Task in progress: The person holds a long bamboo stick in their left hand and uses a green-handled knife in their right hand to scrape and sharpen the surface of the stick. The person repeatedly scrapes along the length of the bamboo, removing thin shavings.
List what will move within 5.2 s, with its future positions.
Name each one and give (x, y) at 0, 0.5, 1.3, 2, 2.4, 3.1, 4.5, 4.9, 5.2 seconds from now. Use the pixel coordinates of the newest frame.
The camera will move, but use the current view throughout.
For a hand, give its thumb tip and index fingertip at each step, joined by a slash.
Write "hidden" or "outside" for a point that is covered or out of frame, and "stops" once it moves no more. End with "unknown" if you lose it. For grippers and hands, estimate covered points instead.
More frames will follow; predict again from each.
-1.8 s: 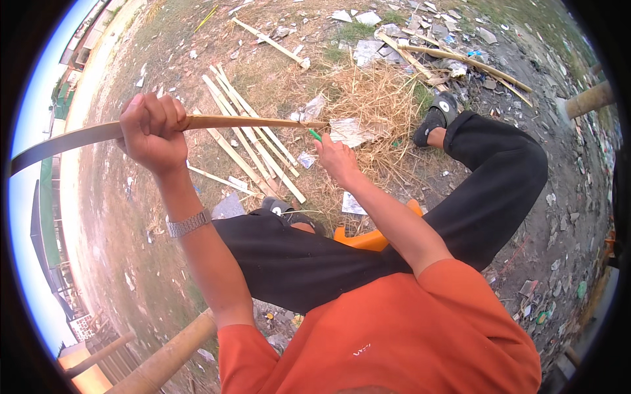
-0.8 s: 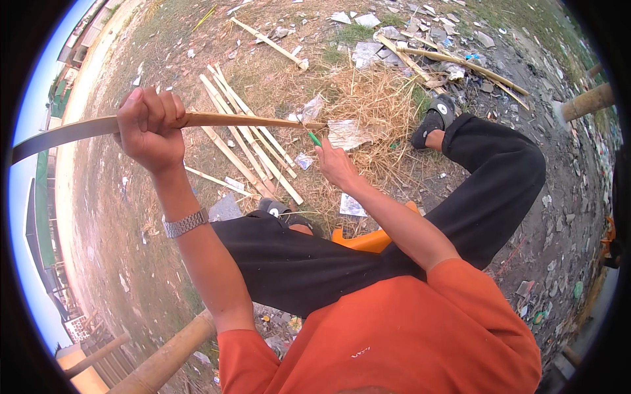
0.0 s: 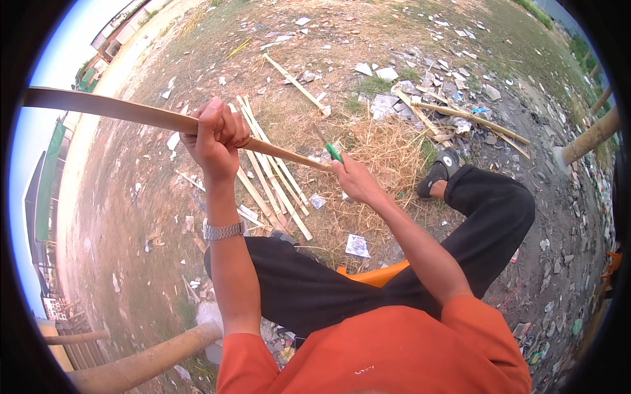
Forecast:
long bamboo strip: (253, 144) (252, 153) (256, 151) (245, 147) (251, 146) (242, 142) (245, 161) (245, 149) (244, 149)
green-handled knife: (328, 147) (279, 159) (307, 174) (316, 174) (314, 168) (326, 169) (378, 204) (295, 155) (282, 164)
left hand: (216, 104)/(213, 135) (214, 114)/(209, 146) (220, 108)/(214, 139) (204, 106)/(201, 137) (209, 105)/(204, 137) (208, 91)/(210, 125) (215, 117)/(210, 150) (204, 102)/(206, 135) (206, 104)/(207, 136)
right hand: (336, 162)/(339, 168) (292, 186)/(299, 191) (310, 188)/(318, 189) (321, 185)/(326, 188) (319, 184)/(324, 188) (331, 179)/(336, 182) (379, 211)/(384, 207) (311, 185)/(308, 179) (291, 189)/(299, 190)

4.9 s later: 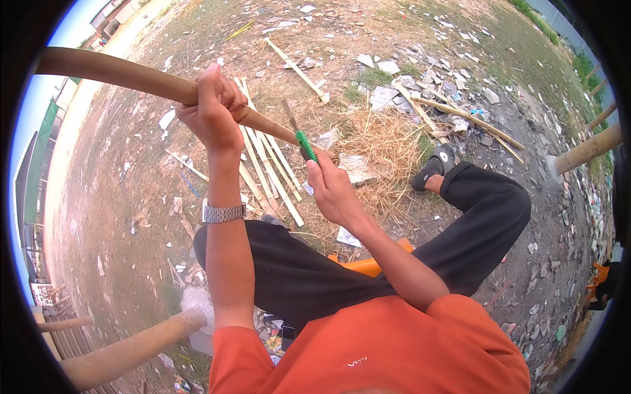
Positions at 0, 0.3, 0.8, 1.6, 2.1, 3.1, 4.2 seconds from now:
long bamboo strip: (252, 119) (251, 119) (262, 123) (262, 122) (271, 119) (263, 113) (264, 108)
green-handled knife: (299, 134) (287, 141) (285, 142) (294, 144) (312, 155) (313, 153) (322, 153)
left hand: (215, 66)/(213, 101) (216, 69)/(213, 103) (222, 74)/(216, 111) (225, 72)/(219, 110) (237, 68)/(233, 101) (228, 60)/(219, 100) (221, 55)/(215, 94)
right hand: (313, 166)/(310, 160) (295, 167)/(302, 169) (297, 169)/(303, 173) (299, 172)/(304, 175) (314, 172)/(317, 180) (319, 175)/(320, 177) (331, 162)/(328, 180)

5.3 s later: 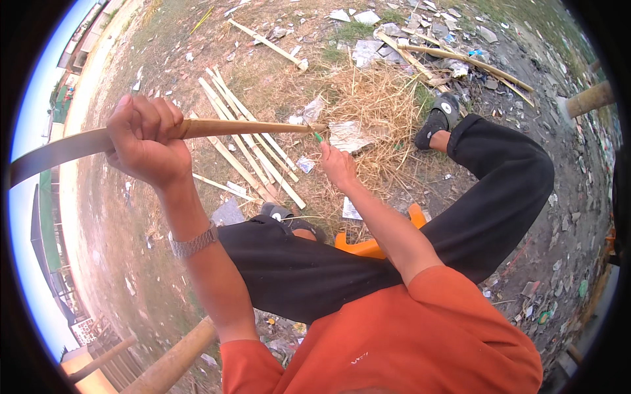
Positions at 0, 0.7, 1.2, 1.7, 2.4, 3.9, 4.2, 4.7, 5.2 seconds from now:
long bamboo strip: (196, 127) (193, 126) (196, 139) (188, 138) (185, 135) (192, 129) (193, 128) (195, 129) (192, 149)
green-handled knife: (317, 134) (278, 103) (237, 140) (261, 143) (287, 146) (311, 140) (318, 140) (233, 130) (246, 141)
left hand: (125, 99)/(136, 141) (134, 99)/(139, 136) (139, 114)/(141, 147) (137, 106)/(138, 141) (124, 102)/(133, 140) (125, 100)/(135, 140) (128, 95)/(137, 136) (141, 103)/(138, 137) (139, 126)/(138, 159)
right hand: (320, 144)/(327, 156) (301, 117)/(306, 134) (267, 160)/(277, 177) (273, 162)/(279, 175) (292, 156)/(299, 172) (315, 148)/(317, 164) (322, 149)/(328, 161) (257, 142)/(276, 178) (267, 154)/(289, 185)

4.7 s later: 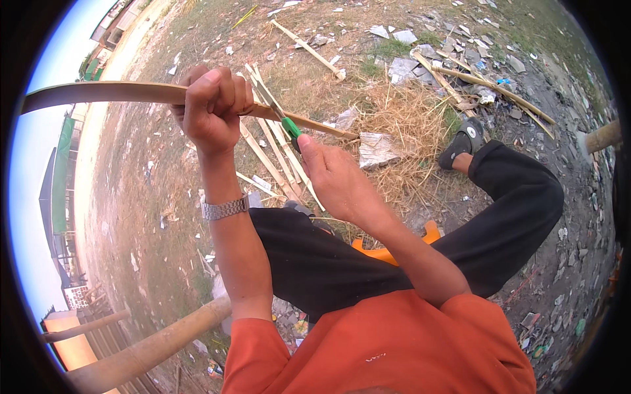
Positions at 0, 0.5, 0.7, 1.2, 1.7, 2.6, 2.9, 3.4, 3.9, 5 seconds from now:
long bamboo strip: (257, 110) (251, 127) (252, 130) (253, 128) (248, 126) (256, 118) (259, 119) (264, 120) (257, 119) (241, 107)
green-handled knife: (285, 120) (294, 132) (297, 140) (288, 138) (297, 143) (324, 147) (304, 137) (302, 142) (337, 147) (323, 133)
left hand: (211, 76)/(200, 106) (205, 96)/(195, 126) (210, 97)/(198, 126) (206, 95)/(196, 127) (197, 92)/(192, 121) (205, 87)/(197, 118) unknown
right hand: (307, 134)/(316, 170) (312, 147)/(325, 179) (308, 152)/(315, 179) (306, 163)/(314, 178) (304, 162)/(310, 176) (328, 157)/(335, 182) (312, 156)/(320, 180) (318, 168)/(321, 187) (335, 156)/(337, 178) (332, 146)/(331, 162)

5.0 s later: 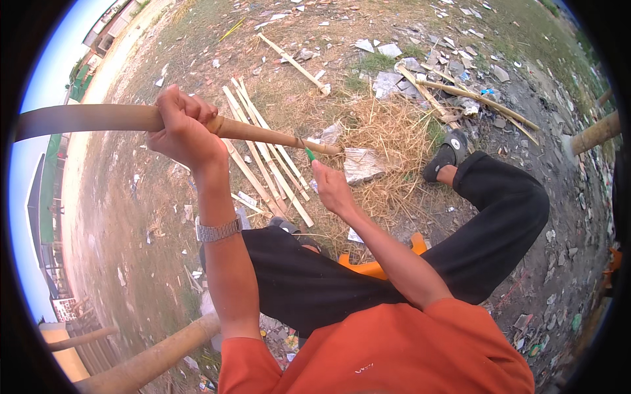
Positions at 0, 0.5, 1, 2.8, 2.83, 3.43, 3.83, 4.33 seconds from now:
long bamboo strip: (228, 128) (223, 129) (226, 122) (244, 135) (244, 135) (244, 135) (231, 138) (236, 132)
green-handled knife: (308, 151) (328, 158) (336, 145) (283, 152) (284, 152) (287, 148) (302, 157) (314, 151)
left hand: (173, 87)/(177, 121) (170, 88)/(176, 121) (121, 127)/(180, 108) (123, 134)/(189, 127) (122, 135)/(188, 127) (120, 144)/(188, 123) (117, 157)/(178, 127) (119, 144)/(184, 120)
right hand: (317, 163)/(317, 179) (331, 163)/(334, 180) (341, 157)/(343, 172) (297, 175)/(297, 199) (300, 173)/(301, 197) (304, 167)/(307, 190) (304, 169)/(305, 187) (321, 168)/(325, 186)

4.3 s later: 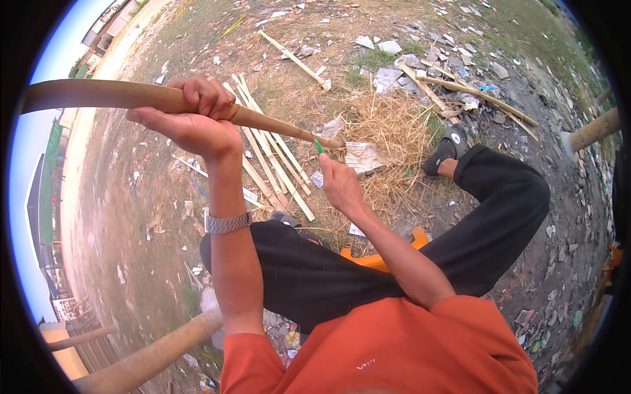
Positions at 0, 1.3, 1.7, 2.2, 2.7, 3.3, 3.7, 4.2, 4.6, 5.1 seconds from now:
green-handled knife: (317, 143) (314, 144) (314, 149) (326, 149) (332, 152) (289, 139) (294, 144) (294, 145) (301, 145) (307, 144)
left hand: (124, 125)/(190, 105) (119, 115)/(183, 98) (115, 122)/(176, 101) (121, 118)/(184, 101) (122, 112)/(188, 97) (123, 110)/(189, 106) (124, 118)/(189, 109) (123, 120)/(188, 107) (120, 128)/(179, 110) (122, 125)/(184, 107)
right hand: (324, 159)/(327, 177) (322, 156)/(322, 177) (317, 154)/(320, 174) (331, 162)/(331, 178) (336, 157)/(338, 177) (299, 153)/(305, 184) (299, 159)/(304, 182) (304, 158)/(308, 183) (300, 158)/(304, 181) (311, 155)/(315, 179)

